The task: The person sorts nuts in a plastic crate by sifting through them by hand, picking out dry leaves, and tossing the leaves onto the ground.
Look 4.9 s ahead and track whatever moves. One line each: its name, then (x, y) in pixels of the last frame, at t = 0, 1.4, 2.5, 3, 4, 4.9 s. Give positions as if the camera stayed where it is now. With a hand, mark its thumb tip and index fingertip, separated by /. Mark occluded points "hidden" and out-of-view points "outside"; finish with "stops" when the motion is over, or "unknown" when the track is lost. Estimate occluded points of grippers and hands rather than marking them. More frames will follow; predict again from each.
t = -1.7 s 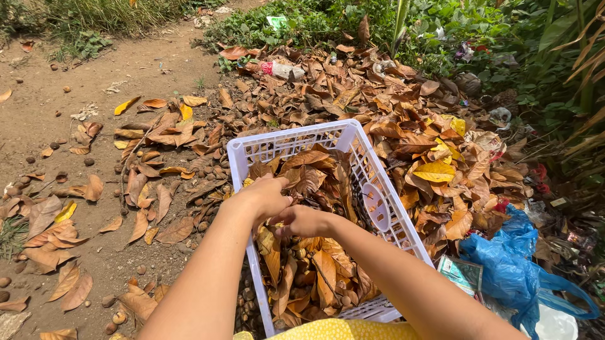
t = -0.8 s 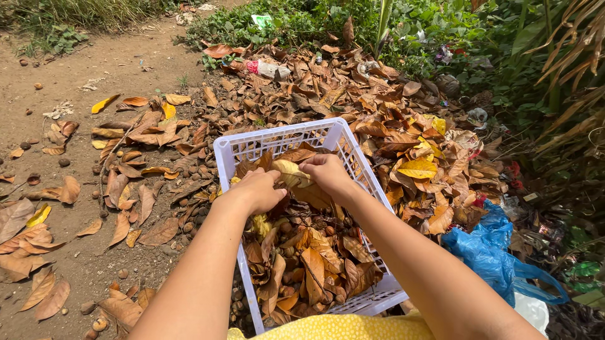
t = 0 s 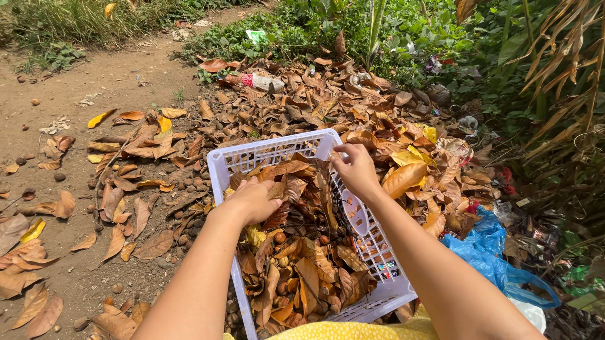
bunch of dark brown and tan leaves: hidden (300, 170) (401, 157) stops
right hand: (332, 160)/(335, 152) (311, 199)/(313, 184) (290, 215)/(284, 209) (287, 235)/(283, 227) (359, 147)/(368, 137) (286, 215)/(274, 204)

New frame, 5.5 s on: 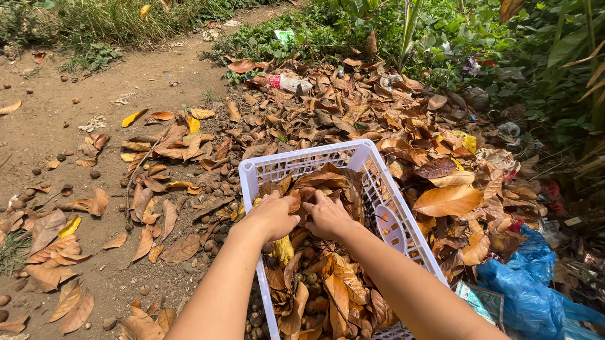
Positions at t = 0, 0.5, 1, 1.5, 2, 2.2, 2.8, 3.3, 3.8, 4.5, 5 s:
left hand: (297, 219)/(294, 199) (307, 222)/(304, 200) (307, 226)/(302, 205) (301, 226)/(299, 207) (305, 226)/(302, 205) (308, 226)/(304, 206) (310, 228)/(308, 205) (304, 228)/(299, 205) (300, 227)/(296, 206) (309, 226)/(304, 206) (311, 228)/(307, 206)
right hand: (311, 228)/(304, 208) (398, 163)/(416, 143) (318, 229)/(314, 214) (315, 269)/(302, 260) (317, 243)/(309, 224) (328, 197)/(330, 179) (360, 185)/(365, 162) (339, 233)/(323, 228) (344, 230)/(325, 220) (338, 186)/(343, 171) (376, 173)/(385, 157)

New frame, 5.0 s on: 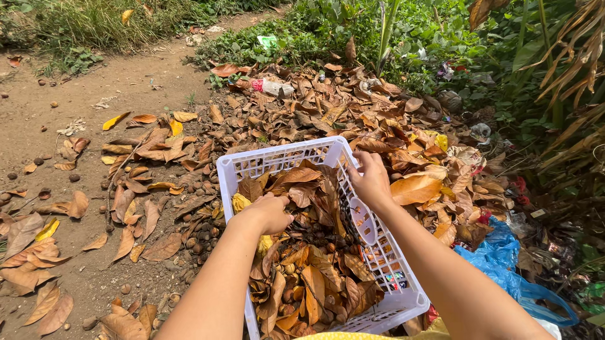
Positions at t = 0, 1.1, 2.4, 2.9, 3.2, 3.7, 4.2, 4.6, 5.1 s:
narrow brown dry leaf: hidden hidden hidden hidden hidden hidden (303, 246) (305, 247) (396, 128)
left hand: (290, 219)/(287, 199) (289, 220)/(284, 202) (279, 225)/(277, 205) (276, 224)/(273, 210) (281, 221)/(276, 206) (288, 220)/(284, 203) (286, 222)/(284, 205) (287, 220)/(285, 203) (291, 220)/(288, 204)
right hand: (352, 166)/(361, 151) (311, 215)/(312, 204) (293, 258)/(274, 260) (295, 266)/(292, 265) (300, 237)/(287, 222) (365, 151)/(386, 127) (302, 243)/(298, 234) (302, 241)/(304, 238) (392, 138)/(404, 130)

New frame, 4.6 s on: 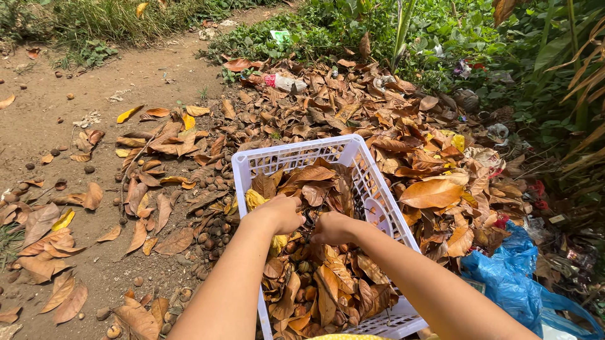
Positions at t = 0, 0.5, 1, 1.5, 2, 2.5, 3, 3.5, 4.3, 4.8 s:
narrow brown dry leaf: (317, 247) (414, 129) (437, 161) (437, 161) (437, 161) (437, 161) (437, 161) (437, 161) hidden hidden
left hand: (301, 220)/(298, 202) (304, 220)/(301, 203) (305, 223)/(301, 206) (304, 225)/(300, 208) (309, 220)/(306, 203) (320, 219)/(317, 197) (322, 214)/(318, 195) (336, 222)/(327, 199) (340, 231)/(326, 199) (339, 233)/(327, 205)
right hand: (313, 241)/(316, 239) (409, 139)/(421, 130) (367, 162)/(369, 151) (345, 245)/(345, 240) (347, 252)/(344, 254) (331, 216)/(329, 206) (394, 163)/(402, 152) (371, 207)/(372, 199) (367, 247)/(368, 235) (350, 268)/(348, 262)

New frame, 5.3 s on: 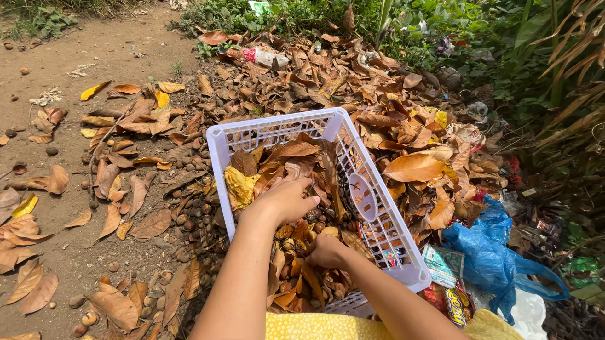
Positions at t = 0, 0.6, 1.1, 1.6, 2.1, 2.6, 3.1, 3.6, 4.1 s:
handful of brown dry leaves: hidden hidden hidden (339, 263) (333, 268) (343, 179) (399, 147) hidden hidden
left hand: (316, 200)/(307, 177) (323, 200)/(314, 178) (321, 204)/(313, 185) (321, 207)/(314, 187) (322, 206)/(314, 187) (319, 203)/(311, 181) (317, 201)/(309, 179) (313, 203)/(301, 181) (310, 203)/(301, 184)
right hand: (308, 261)/(310, 254) (395, 153)/(396, 146) (336, 216)/(335, 208) (339, 260)/(334, 252) (334, 271)/(327, 268) (354, 167)/(350, 169) (427, 136)/(424, 139) (326, 190)/(326, 181) (320, 223)/(311, 201)

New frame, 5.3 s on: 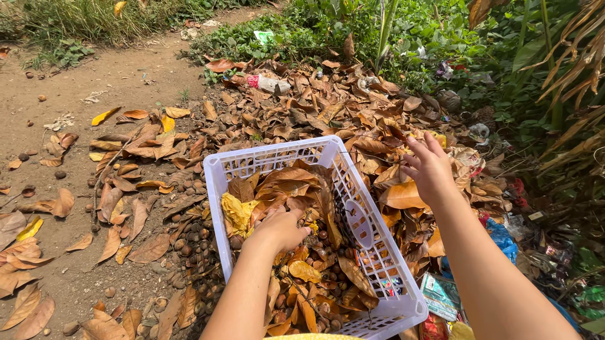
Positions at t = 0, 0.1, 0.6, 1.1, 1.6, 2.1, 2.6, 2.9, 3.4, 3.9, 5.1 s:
right hand: (411, 138)/(419, 132) (407, 144)/(424, 138) (320, 240)/(311, 225) (321, 260)/(310, 243) (321, 248)/(313, 238) (337, 170)/(341, 159) (403, 154)/(407, 147) (315, 203)/(315, 205) (318, 259)/(318, 250) (319, 256)/(307, 245) (421, 148)/(417, 150)

